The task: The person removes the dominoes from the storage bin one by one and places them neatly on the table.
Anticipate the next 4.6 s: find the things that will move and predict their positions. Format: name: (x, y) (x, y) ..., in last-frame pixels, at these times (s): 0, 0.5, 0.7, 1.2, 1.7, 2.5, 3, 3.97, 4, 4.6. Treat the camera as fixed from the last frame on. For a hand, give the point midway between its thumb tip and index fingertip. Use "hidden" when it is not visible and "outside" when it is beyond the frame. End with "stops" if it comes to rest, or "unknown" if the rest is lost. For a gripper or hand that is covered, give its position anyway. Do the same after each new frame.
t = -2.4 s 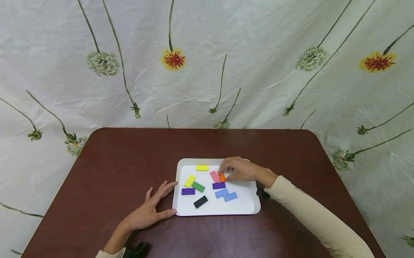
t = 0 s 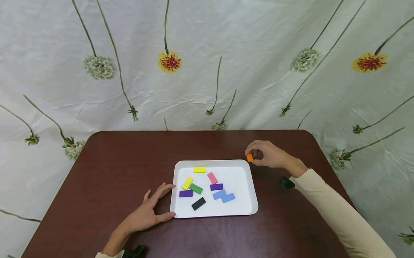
orange domino: (250, 158) (260, 161) (262, 164) (263, 169) stops
right hand: (240, 159) (251, 162) (252, 164) (253, 169) (254, 170) (253, 168) (248, 159) (217, 168) (216, 169) (206, 177)

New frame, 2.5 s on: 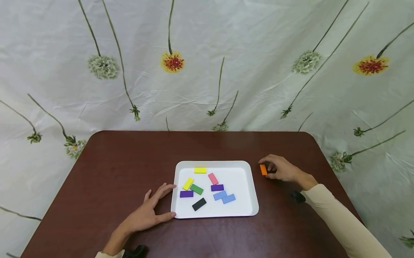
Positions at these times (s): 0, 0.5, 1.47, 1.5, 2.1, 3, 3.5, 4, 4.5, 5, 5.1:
pink domino: (213, 178) (213, 178) (213, 178) (213, 178) (213, 178) (214, 179) (216, 179) (221, 172) (237, 164) (252, 163) (256, 163)
right hand: (254, 169) (249, 160) (218, 169) (217, 169) (208, 177) (206, 181) (207, 180) (213, 172) (229, 166) (244, 165) (248, 165)

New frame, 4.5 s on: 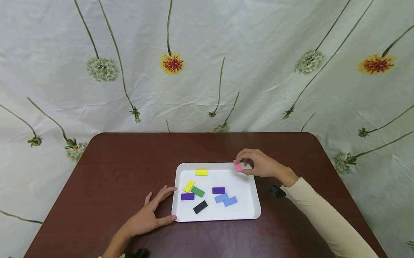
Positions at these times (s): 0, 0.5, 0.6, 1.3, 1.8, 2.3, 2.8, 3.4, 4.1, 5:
pink domino: (238, 166) (254, 165) (258, 165) (273, 169) stops
right hand: (230, 168) (245, 167) (250, 167) (265, 170) (266, 172) (266, 173) (266, 172) (261, 164) (234, 161) (203, 168)

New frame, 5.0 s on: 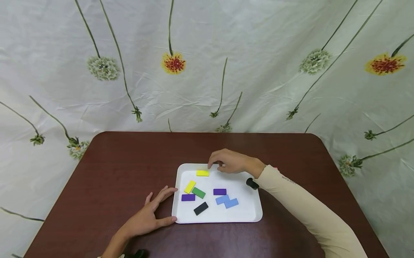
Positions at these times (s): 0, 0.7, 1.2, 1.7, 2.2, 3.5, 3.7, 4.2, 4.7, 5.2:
yellow domino: (203, 173) (203, 173) (204, 174) (204, 174) (205, 176) (254, 159) (263, 160) (280, 165) (285, 171) (285, 172)
right hand: (205, 169) (194, 173) (194, 174) (195, 174) (196, 177) (246, 162) (256, 163) (272, 166) (277, 173) (277, 174)

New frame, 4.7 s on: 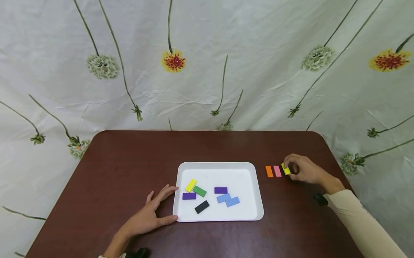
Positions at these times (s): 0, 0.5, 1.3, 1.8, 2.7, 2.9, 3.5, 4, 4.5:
right hand: (279, 172) (279, 173) (275, 170) (252, 172) (219, 185) (216, 185) (214, 189) (213, 191) (214, 192)

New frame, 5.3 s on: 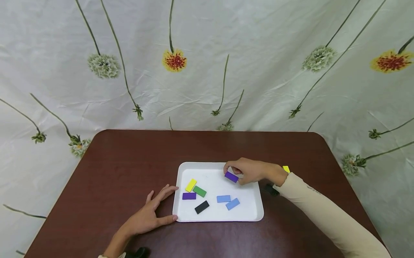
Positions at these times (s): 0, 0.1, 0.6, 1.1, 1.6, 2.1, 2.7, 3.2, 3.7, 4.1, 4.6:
purple domino: (232, 177) (234, 175) (256, 163) (280, 162) (294, 167) (295, 169) (296, 170) (296, 171) (296, 171) hidden hidden
right hand: (223, 178) (226, 175) (249, 164) (271, 163) (284, 168) (287, 170) (287, 170) (287, 171) (286, 168) (277, 166) (253, 167)

